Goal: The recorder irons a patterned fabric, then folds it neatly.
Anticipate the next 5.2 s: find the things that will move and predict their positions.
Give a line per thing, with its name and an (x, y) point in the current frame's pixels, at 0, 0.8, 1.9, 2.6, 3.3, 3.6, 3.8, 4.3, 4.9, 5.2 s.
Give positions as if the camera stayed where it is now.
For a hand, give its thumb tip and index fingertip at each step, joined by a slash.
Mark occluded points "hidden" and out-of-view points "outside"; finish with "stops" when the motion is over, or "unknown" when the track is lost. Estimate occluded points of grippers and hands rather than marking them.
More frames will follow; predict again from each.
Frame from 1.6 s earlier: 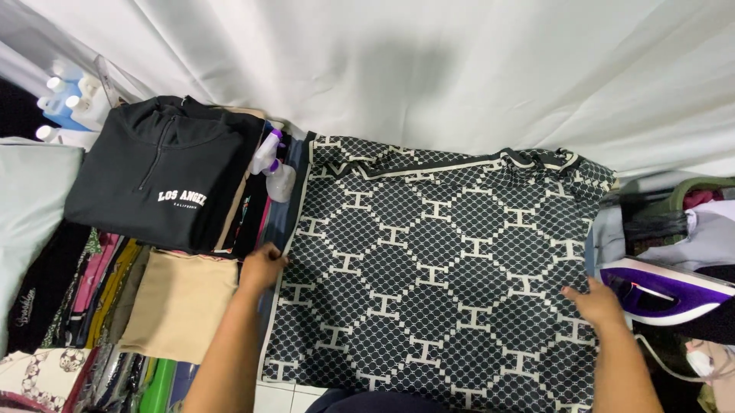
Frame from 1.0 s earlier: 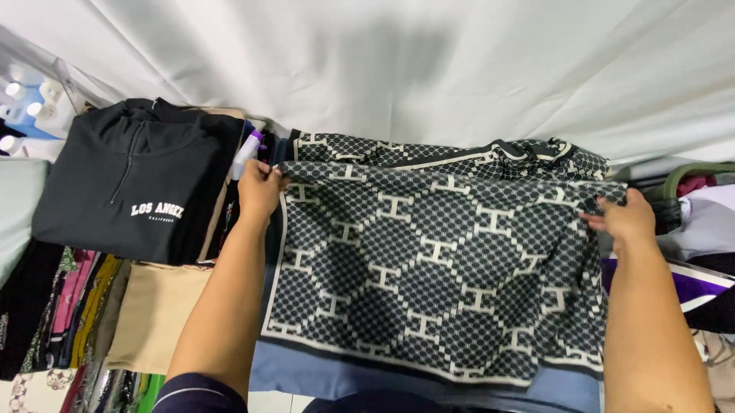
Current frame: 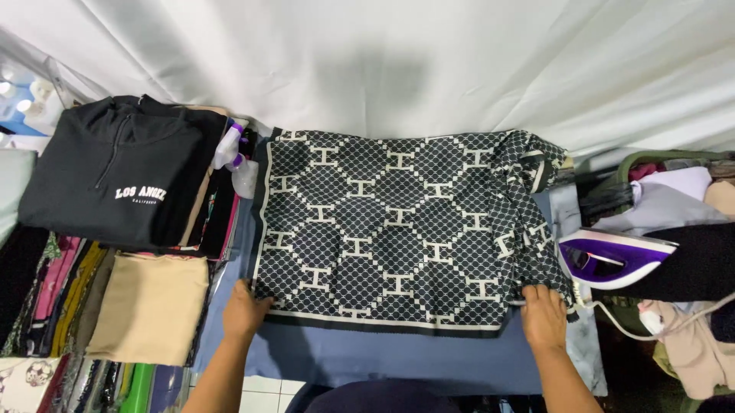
purple and white iron: (612, 259) (612, 259) (612, 259) (612, 259) (600, 232) (507, 281) (460, 301) (511, 252) (348, 230) (291, 225)
left hand: (271, 299)/(248, 281) (259, 301)/(252, 298) (256, 309)/(247, 311) (313, 310)/(310, 285) (350, 323)/(333, 274) (352, 325)/(334, 274) (350, 325)/(333, 273) (342, 318)/(327, 262) (288, 277)/(267, 243) (286, 293)/(279, 260)
right hand: (526, 309)/(527, 290) (536, 316)/(537, 300) (540, 349)/(541, 339) (588, 291)/(614, 283) (601, 245)/(614, 227) (500, 271)/(505, 258) (452, 289)/(459, 278) (508, 235)/(521, 222) (356, 221)/(367, 209) (298, 219)/(307, 207)

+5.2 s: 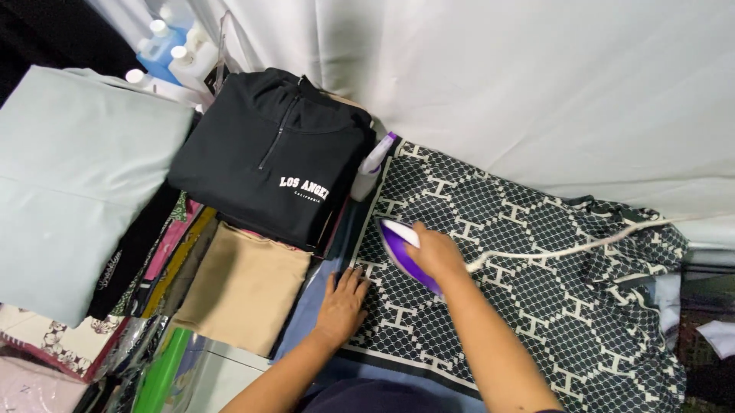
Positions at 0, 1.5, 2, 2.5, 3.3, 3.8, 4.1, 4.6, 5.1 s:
purple and white iron: (411, 255) (544, 376) (411, 329) (377, 326) outside (466, 368) (369, 344) (450, 356) (608, 410)
left hand: (363, 313)/(365, 277) (335, 327)/(324, 323) (329, 328)/(320, 318) (331, 327)/(324, 316) (327, 328)/(322, 319) (328, 328)/(322, 321) (319, 324)/(316, 319) (334, 314)/(333, 302) (437, 308)/(437, 294)
right hand: (406, 246)/(412, 234) (543, 358)/(557, 353) (409, 316)/(422, 301) (377, 314)/(392, 300) (615, 410)/(642, 405) (461, 361)/(470, 341) (365, 344)/(373, 324) (451, 349)/(464, 332) (611, 397)/(619, 387)

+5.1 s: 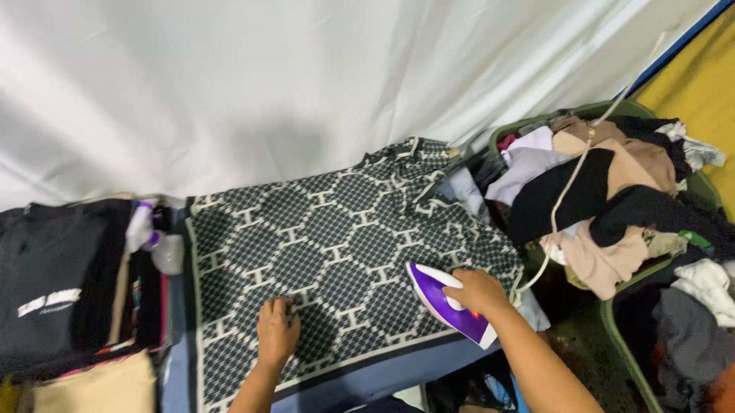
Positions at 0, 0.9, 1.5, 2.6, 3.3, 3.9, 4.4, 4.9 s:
black and cream H-patterned fabric: (345, 273) (345, 273) (347, 269) (317, 273) (311, 279) (309, 273) (314, 264) (317, 262)
purple and white iron: (450, 303) (487, 176) (478, 171) stops
left hand: (295, 314)/(288, 303) (335, 320)/(311, 279) (332, 320)/(311, 279) (353, 319)/(357, 293) (338, 306)/(339, 303) (216, 364)/(173, 361) (220, 378)/(188, 384) (208, 387)/(187, 386)
right hand: (445, 292)/(453, 279) (482, 195)/(496, 187) (485, 240)/(489, 230) (425, 203)/(425, 202) (351, 155)/(354, 153) (412, 257)/(425, 253) (455, 277)/(470, 273) (469, 290)/(481, 284)

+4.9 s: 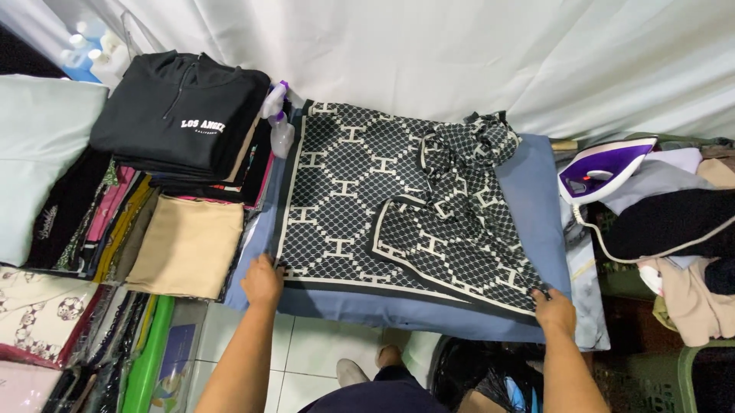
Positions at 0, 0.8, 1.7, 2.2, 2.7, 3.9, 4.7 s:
black and cream H-patterned fabric: (400, 206) (403, 217) (399, 232) (388, 234) (399, 229) (416, 221) (424, 215)
left hand: (280, 269)/(265, 261) (272, 283)/(271, 278) (418, 190)/(404, 177) (387, 140)/(384, 138) (375, 149)/(373, 145) (376, 285)/(369, 278) (292, 267)/(283, 264)
right hand: (535, 290)/(548, 291) (533, 309)/(550, 299) (479, 200)/(478, 192) (458, 187)/(457, 186) (528, 163)/(535, 158) (543, 287)/(561, 277) (550, 296)/(557, 298)

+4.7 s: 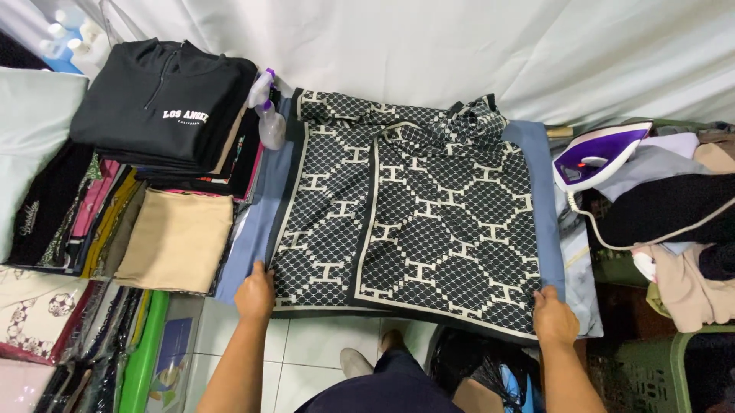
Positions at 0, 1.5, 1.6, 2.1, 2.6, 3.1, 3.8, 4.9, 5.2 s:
black and cream H-patterned fabric: (408, 212) (401, 219) stops
left hand: (271, 271)/(261, 268) (343, 301)/(342, 293) (339, 308)/(341, 298) (338, 312)/(329, 311) (328, 312)/(319, 313) (323, 312)/(319, 318) (337, 311)/(337, 315) (349, 310)/(349, 313) (345, 300)/(340, 303)
right hand: (537, 293)/(544, 294) (370, 325)/(365, 310) (364, 314)/(365, 309) (361, 310)/(368, 304) (350, 309)/(352, 305) (351, 311)/(349, 296) (361, 301)/(368, 298) (363, 322)/(356, 301) (429, 303)/(421, 281)

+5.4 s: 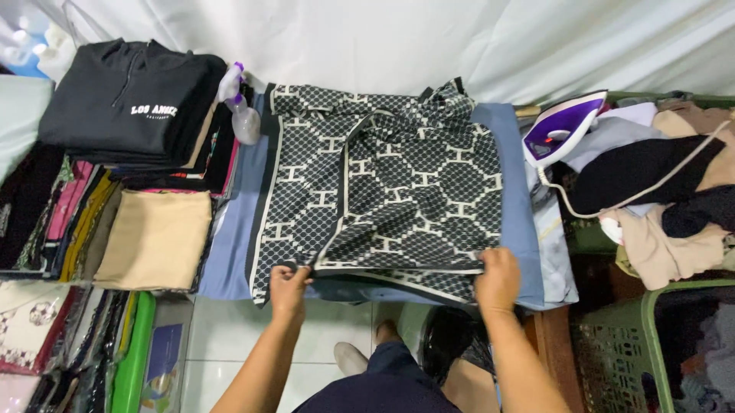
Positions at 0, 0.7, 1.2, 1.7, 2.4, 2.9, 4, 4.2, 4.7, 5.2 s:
black and cream H-patterned fabric: (381, 195) (401, 146) (416, 61) (392, 95) (380, 155) (384, 186) (373, 190) (372, 191) (373, 184) (382, 187)
left hand: (306, 268)/(293, 268) (305, 137)/(310, 132) outside (325, 56)/(328, 57) (326, 214)/(329, 209) (325, 270)/(318, 247) (252, 271)/(238, 259) (247, 274)/(243, 261) (348, 250)/(343, 220) (415, 226)/(417, 190)
right hand: (488, 270)/(481, 256) (548, 156)/(545, 142) outside (525, 65)/(511, 63) (508, 209)/(507, 204) (498, 267)/(496, 260) (452, 265)/(457, 255) (452, 264)/(457, 254) (451, 263)/(458, 255) (467, 155)/(469, 153)

